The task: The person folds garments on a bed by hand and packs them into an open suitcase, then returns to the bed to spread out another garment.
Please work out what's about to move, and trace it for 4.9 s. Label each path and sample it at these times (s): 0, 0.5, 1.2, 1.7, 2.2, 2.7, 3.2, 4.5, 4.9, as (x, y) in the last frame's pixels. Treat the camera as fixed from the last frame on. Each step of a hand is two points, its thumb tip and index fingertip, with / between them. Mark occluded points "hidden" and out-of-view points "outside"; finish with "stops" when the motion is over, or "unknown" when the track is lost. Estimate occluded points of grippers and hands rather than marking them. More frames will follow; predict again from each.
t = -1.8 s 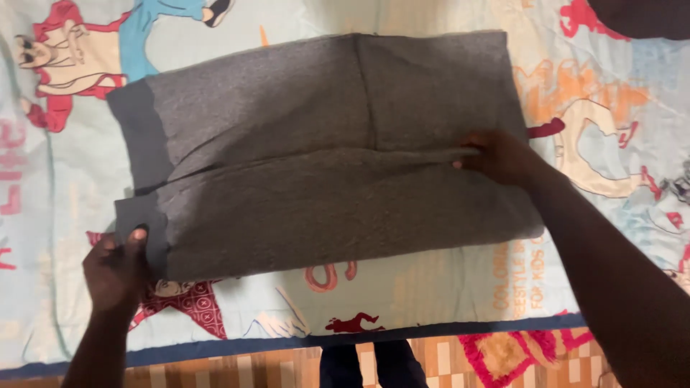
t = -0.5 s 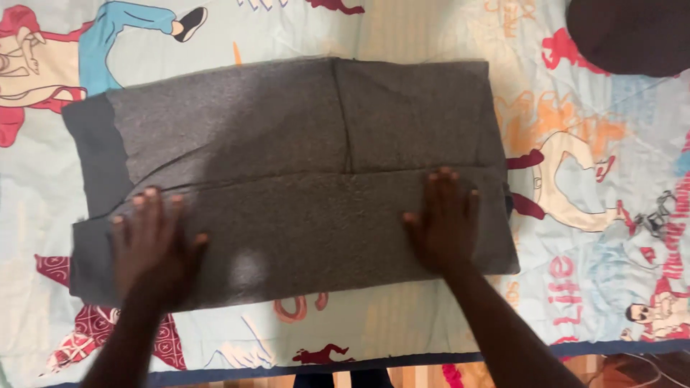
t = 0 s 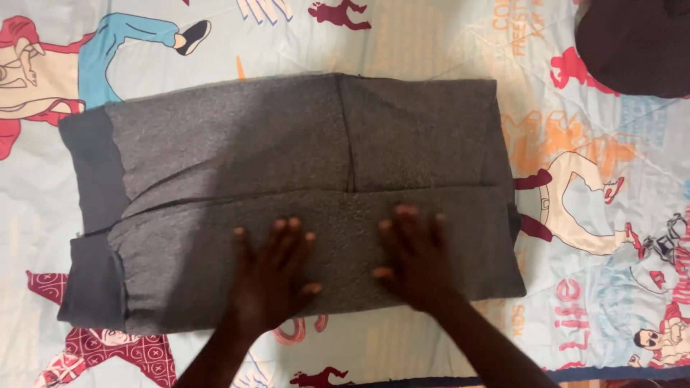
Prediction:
gray sweatshirt: (295, 200) (295, 200) (303, 209) (296, 262) (317, 276) (319, 284) (319, 284) (277, 274) (317, 264)
left hand: (319, 284)/(307, 234) (216, 296)/(189, 259) (166, 147)/(167, 125) (185, 322)/(195, 289) (183, 338)/(195, 299) (406, 263)/(391, 217) (233, 285)/(205, 244) (83, 262)/(42, 263) (234, 315)/(209, 267)
right hand: (380, 264)/(394, 221) (461, 251)/(492, 222) (426, 138)/(422, 109) (471, 278)/(459, 267) (484, 304)/(465, 288) (389, 233)/(412, 193) (455, 249)/(487, 215) (279, 269)/(290, 230) (341, 284)/(350, 235)

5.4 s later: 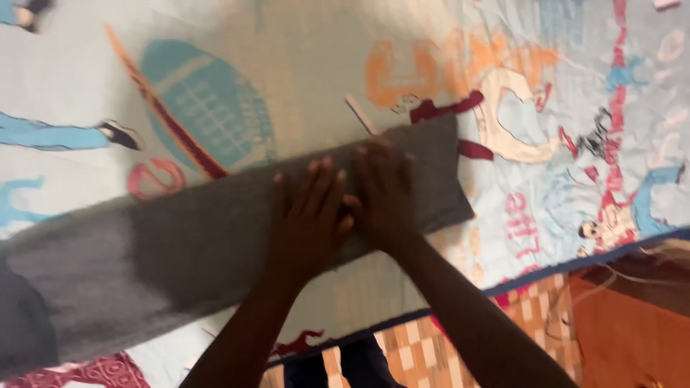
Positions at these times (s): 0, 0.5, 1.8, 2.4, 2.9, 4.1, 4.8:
gray sweatshirt: (232, 239) (232, 239) (160, 277) (257, 241) (308, 219) (222, 252) (229, 246)
left hand: (345, 221)/(334, 178) (264, 255)/(229, 218) outside (246, 264)/(233, 253) (295, 231)/(279, 191) (275, 257)/(265, 229) (268, 253)/(251, 206)
right hand: (348, 195)/(364, 152) (387, 228)/(416, 188) (75, 294)/(94, 235) (259, 263)/(241, 241) (392, 237)/(387, 229) (218, 340)/(205, 275) (212, 310)/(208, 250)

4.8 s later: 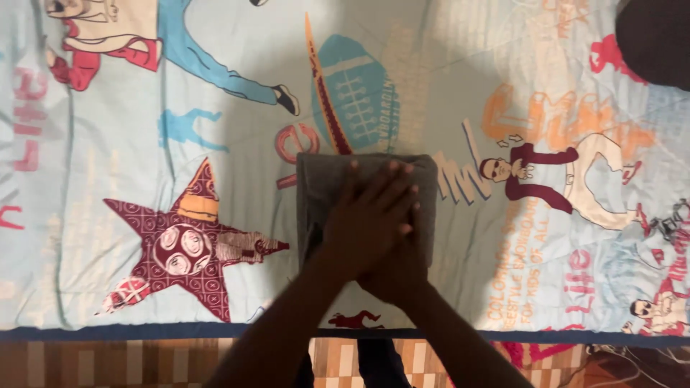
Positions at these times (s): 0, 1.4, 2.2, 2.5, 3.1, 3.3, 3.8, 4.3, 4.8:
gray sweatshirt: (364, 210) (364, 210) (358, 217) (343, 212) (335, 221) (331, 225) (338, 224) stops
left hand: (417, 225)/(417, 181) (437, 195)/(433, 155) (319, 212)/(306, 213) (352, 218)/(335, 180) (350, 215)/(346, 188) (336, 186)/(313, 143) (338, 189)/(320, 149) (331, 186)/(313, 144) (357, 221)/(342, 177)
right hand: (339, 258)/(353, 207) (427, 173)/(440, 163) (392, 237)/(418, 210) (368, 232)/(364, 213) (387, 228)/(369, 219) (379, 233)/(365, 229) (345, 224)/(361, 184) (305, 256)/(330, 214) (390, 256)/(406, 252)

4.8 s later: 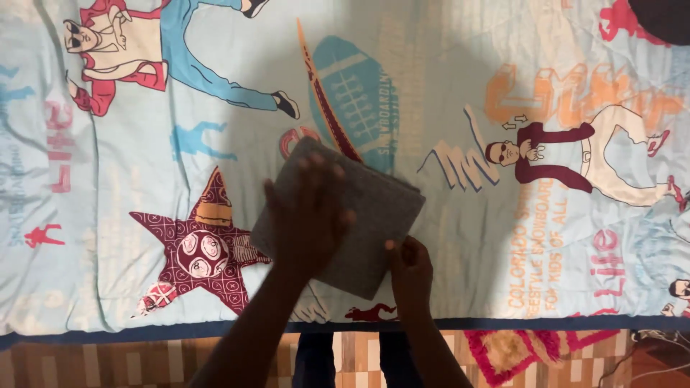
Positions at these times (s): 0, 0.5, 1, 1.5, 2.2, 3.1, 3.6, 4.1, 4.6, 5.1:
gray sweatshirt: (341, 219) (341, 217) (352, 260) outside outside hidden outside outside hidden outside
left hand: (352, 211)/(334, 170) (362, 226)/(357, 192) (325, 310)/(319, 274) outside unknown
right hand: (390, 243)/(406, 239) (382, 236)/(378, 220) (374, 281)/(379, 248) outside unknown

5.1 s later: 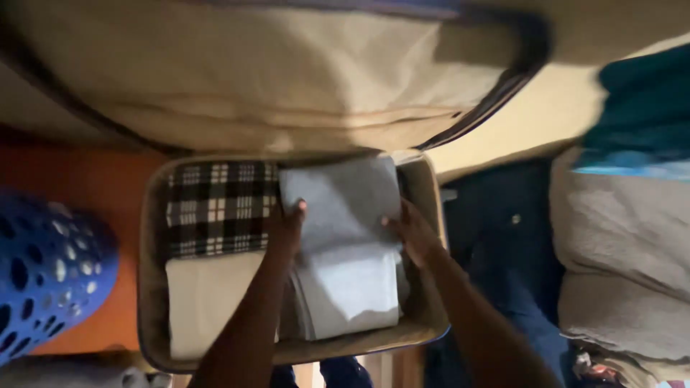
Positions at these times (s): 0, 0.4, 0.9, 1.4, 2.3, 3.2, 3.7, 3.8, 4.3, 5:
left hand: (306, 207)/(293, 205) (317, 201)/(289, 186) (346, 241)/(323, 181) (341, 247)/(341, 193) (340, 213)/(324, 158) (502, 383)/(510, 387) outside outside outside outside
right hand: (385, 224)/(383, 201) (365, 218)/(395, 189) (331, 214)/(349, 172) (376, 201)/(396, 179) (345, 220)/(367, 166) outside outside outside unknown

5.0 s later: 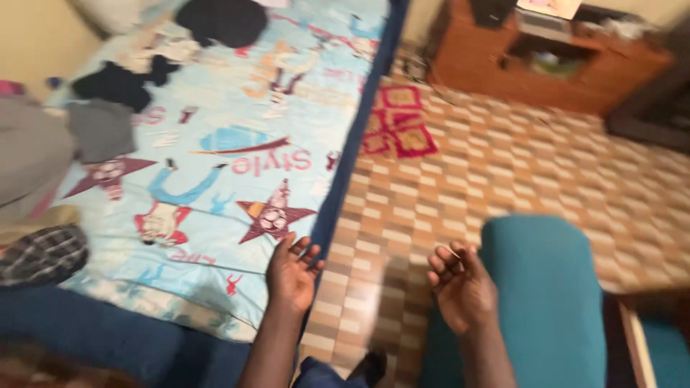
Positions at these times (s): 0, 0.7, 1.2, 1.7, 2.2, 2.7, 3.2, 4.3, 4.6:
cream garment: hidden outside outside outside outside outside outside outside (294, 13)
left hand: (290, 236)/(297, 238) (294, 101)/(295, 103) (350, 39)/(349, 43) outside/(362, 1) outside outside outside outside outside
right hand: (474, 248)/(458, 247) (446, 67)/(431, 75) (464, 9)/(459, 11) outside outside outside outside outside outside

